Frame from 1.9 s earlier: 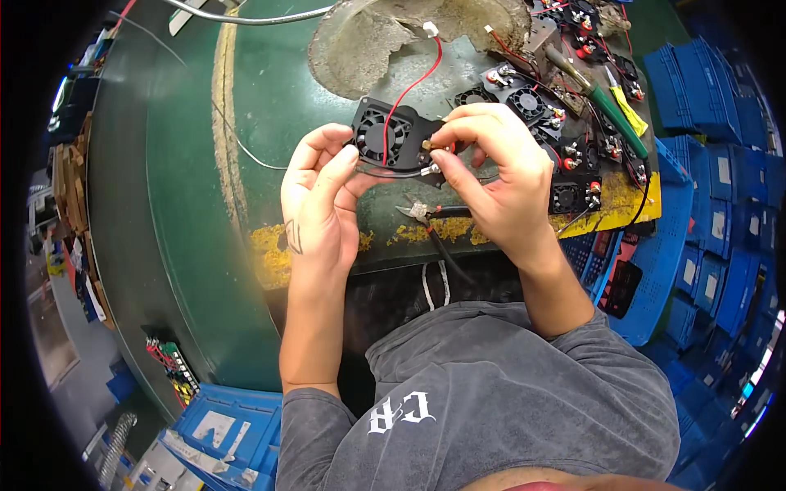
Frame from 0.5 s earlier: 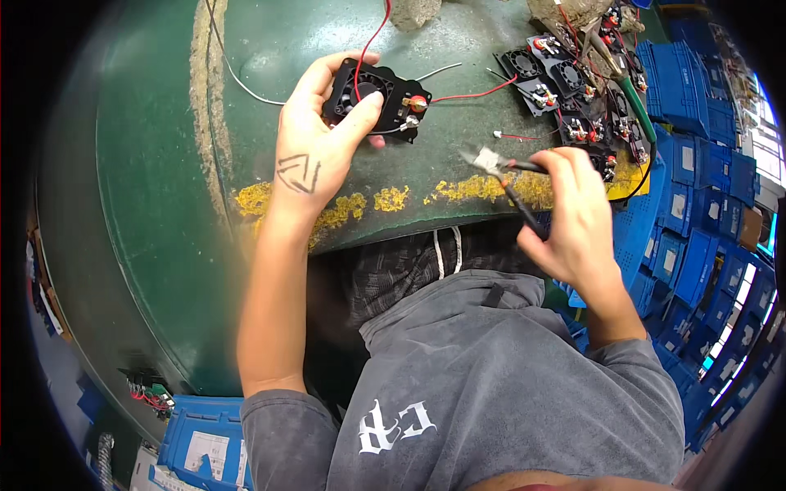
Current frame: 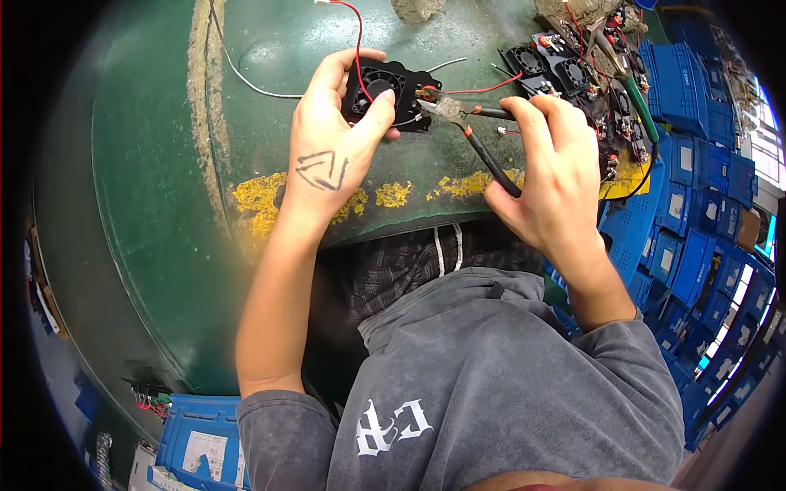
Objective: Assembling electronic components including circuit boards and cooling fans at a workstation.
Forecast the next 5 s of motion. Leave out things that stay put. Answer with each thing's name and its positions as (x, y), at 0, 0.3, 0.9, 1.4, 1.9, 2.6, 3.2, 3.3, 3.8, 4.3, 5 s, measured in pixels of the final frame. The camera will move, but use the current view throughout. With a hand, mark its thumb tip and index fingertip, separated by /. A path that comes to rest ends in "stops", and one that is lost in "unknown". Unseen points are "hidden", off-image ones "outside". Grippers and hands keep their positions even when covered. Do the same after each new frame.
black fan assembly with red wire: (391, 95) (392, 94) (392, 94) (389, 96) (406, 96) (476, 8) (479, 2) stops
black-handled cutting pliers: (472, 126) (472, 126) (470, 125) (470, 124) (474, 176) (457, 168) stops
silver solder wire: (273, 95) (273, 95) (273, 95) (273, 95) (273, 95) (273, 95) (273, 95) (273, 95) (269, 118) (273, 133) (278, 117)
green-handled soldering iron: (626, 80) (626, 80) (626, 80) (626, 80) (626, 80) (626, 80) (626, 80) (626, 80) (613, 75) (637, 101) (638, 124)
left hand: (393, 92)/(382, 59) (393, 92)/(382, 58) (392, 92)/(382, 59) (391, 91)/(380, 59) (397, 93)/(373, 60) outside (450, 54)/(471, 35) (394, 79)/(413, 58) (369, 96)/(379, 83) (369, 109)/(386, 87) (377, 97)/(397, 74)
right hand: (507, 176)/(511, 103) (507, 178)/(511, 103) (509, 177)/(507, 105) (510, 170)/(509, 103) (487, 212)/(502, 155) (466, 209)/(476, 155) (497, 220)/(506, 166) (553, 194)/(560, 160) (617, 92)/(625, 76) (642, 120)/(648, 102) (645, 150)/(639, 136)

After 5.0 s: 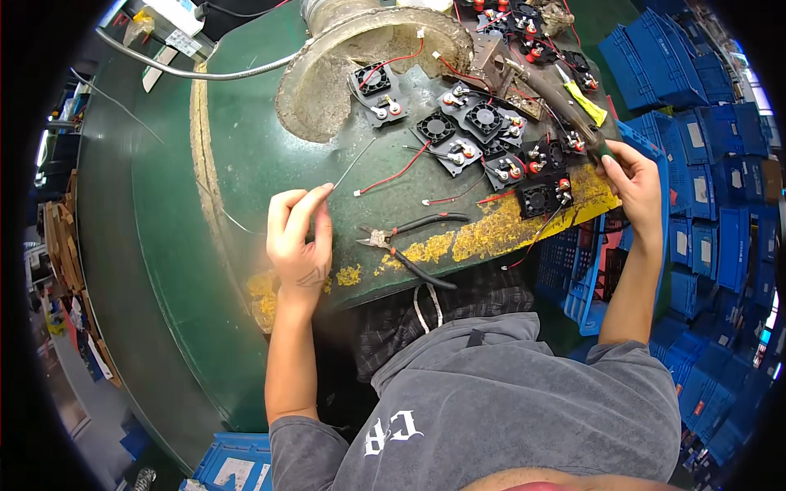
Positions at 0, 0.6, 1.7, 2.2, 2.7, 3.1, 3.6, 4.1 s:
silver solder wire: (260, 233) (259, 236) (256, 236) (265, 235) (263, 223) (270, 206) (277, 197) (280, 195)
green-handled soldering iron: (587, 133) (583, 123) (590, 134) (566, 165) (534, 166) (516, 134) (495, 128) (497, 124)
left hand: (322, 205)/(325, 187) (320, 207)/(321, 189) (317, 206)/(320, 188) (324, 208)/(327, 190) (328, 184)/(337, 162) (333, 168)/(344, 142) (340, 161)/(347, 140) (341, 158)/(349, 138)
right hand: (604, 157)/(597, 144) (596, 143)/(602, 124) (608, 160)/(611, 141) (594, 182)/(576, 179) (572, 188)/(553, 176) (551, 169)/(546, 135) (531, 154)/(527, 127) (532, 147)/(524, 122)

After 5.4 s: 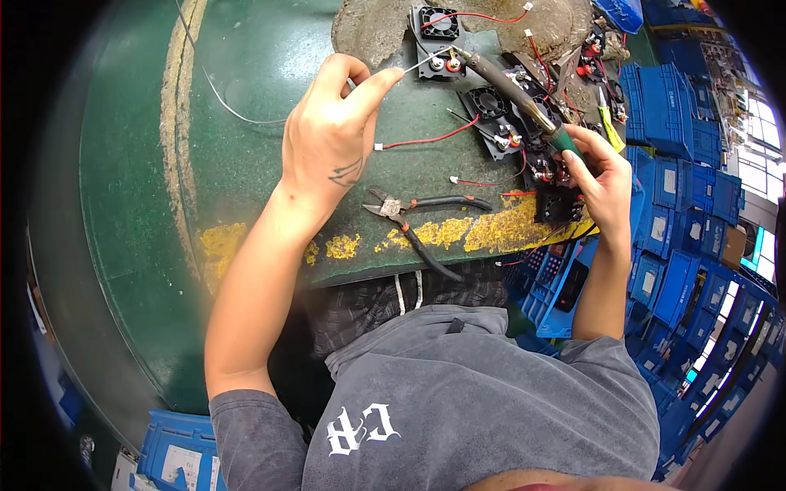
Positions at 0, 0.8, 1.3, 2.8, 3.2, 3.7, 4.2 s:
right hand: (565, 152)/(563, 126) (567, 150)/(567, 122) (566, 150)/(566, 122) (564, 152)/(564, 126) (564, 154)/(564, 126) (566, 154)/(570, 125) (575, 144)/(576, 113)

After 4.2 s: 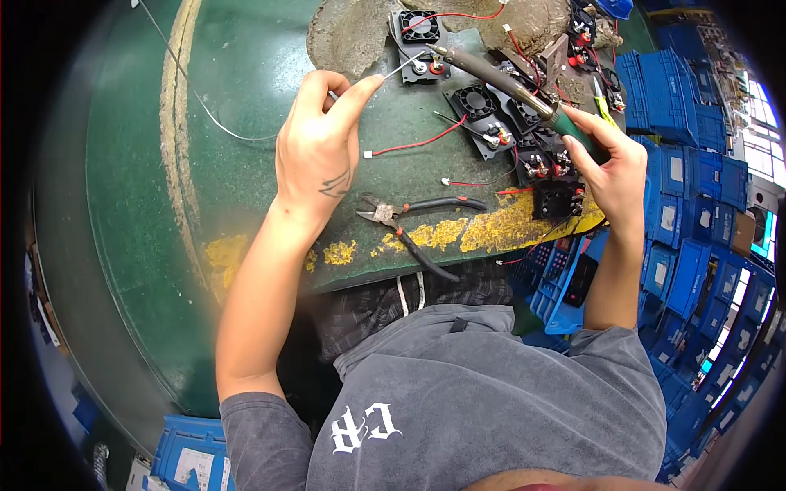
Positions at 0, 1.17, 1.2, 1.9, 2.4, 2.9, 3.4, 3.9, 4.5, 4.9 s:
silver solder wire: (269, 137) (269, 138) (268, 137) (272, 137) (269, 137) (263, 139) (261, 138) (284, 139) (311, 122) (314, 123)
green-handled soldering iron: (540, 108) (540, 96) (540, 96) (538, 95) (540, 95) (552, 101) (580, 142) (581, 150) (589, 146) (596, 155)
left hand: (351, 104)/(377, 77) (350, 105)/(377, 77) (351, 105)/(377, 77) (355, 104)/(382, 76) (353, 104)/(379, 74) (352, 90)/(366, 69) (346, 100)/(355, 76) (346, 121)/(364, 92) (386, 88)/(372, 86) (395, 75)/(390, 94)
right hand: (570, 137)/(569, 106) (574, 124)/(567, 92) (574, 124)/(567, 92) (573, 123)/(566, 92) (573, 123)/(566, 91) (581, 131)/(579, 100) (596, 177)/(600, 147) (594, 188)/(604, 163) (603, 190)/(613, 168) (607, 196)/(618, 176)

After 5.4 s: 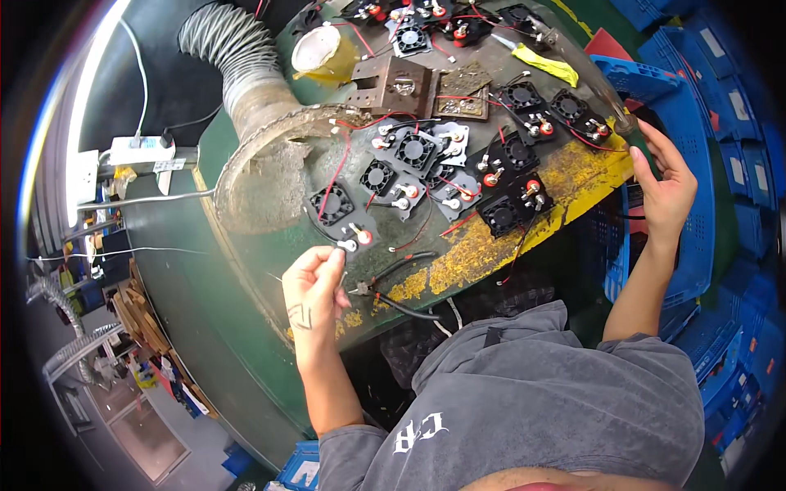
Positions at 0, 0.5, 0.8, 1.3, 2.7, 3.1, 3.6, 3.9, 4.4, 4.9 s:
black fan assembly with red wire: (339, 218) (510, 103) (525, 64) (521, 63) hidden hidden hidden hidden hidden hidden
silver solder wire: (273, 275) (317, 224) (325, 158) (316, 148) (248, 333) stops
green-handled soldering iron: (605, 96) (644, 117) (660, 123) (654, 120) (523, 44) (492, 35) (527, 85) (520, 95) (537, 94) (540, 90)
left hand: (338, 247)/(344, 252) (491, 133)/(486, 150) (515, 74)/(514, 88) (503, 71)/(497, 94) (293, 361)/(277, 353) outside (329, 468)/(318, 476) (350, 481)/(330, 490) (333, 479)/(347, 487) (340, 481)/outside
right hand: (632, 149)/(638, 120) (658, 164)/(668, 140) (669, 173)/(678, 152) (665, 171)/(673, 149) (572, 91)/(565, 59) (547, 92)/(537, 56) (577, 138)/(576, 101) (577, 147)/(577, 111) (590, 152)/(591, 117) (582, 138)/(582, 105)

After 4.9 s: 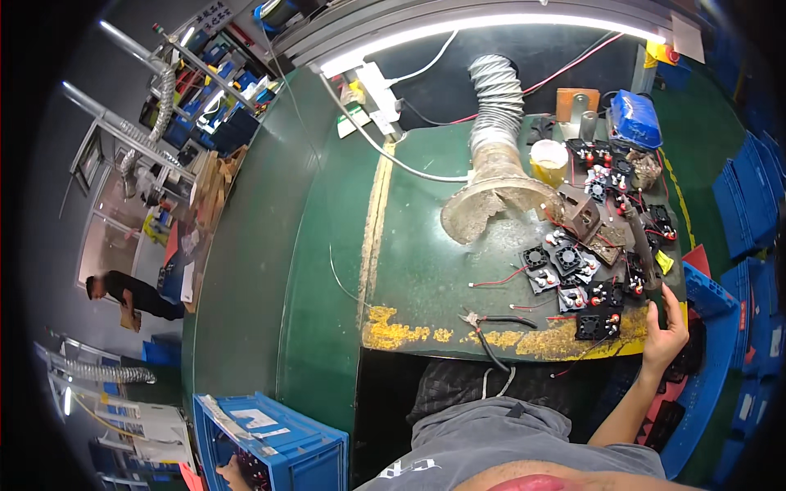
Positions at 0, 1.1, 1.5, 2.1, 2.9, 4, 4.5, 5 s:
green-handled soldering iron: (646, 264) (659, 247) (663, 261) (681, 270) (680, 284) (673, 286) (672, 289) (666, 286)
black fan assembly with red wire: hidden (173, 461) (370, 217) (416, 221) (415, 223) (416, 234) stops
black fan assembly with red wire: hidden (165, 454) (246, 369) (421, 210) (417, 202) (497, 232) (502, 218) (510, 232)
left hand: (247, 452)/(242, 464) (170, 467)/(158, 457) (370, 224)/(375, 211) (422, 236)/(413, 187) (422, 214)/(409, 180) (507, 277)/(528, 269) (520, 257)/(535, 254) (513, 242)/(509, 255)
right hand: (653, 304)/(663, 283) (662, 290)/(670, 271) (670, 302)/(679, 279) (681, 311)/(693, 290) (676, 326)/(689, 306) (670, 323)/(683, 301) (669, 330)/(682, 309) (665, 321)/(676, 299)

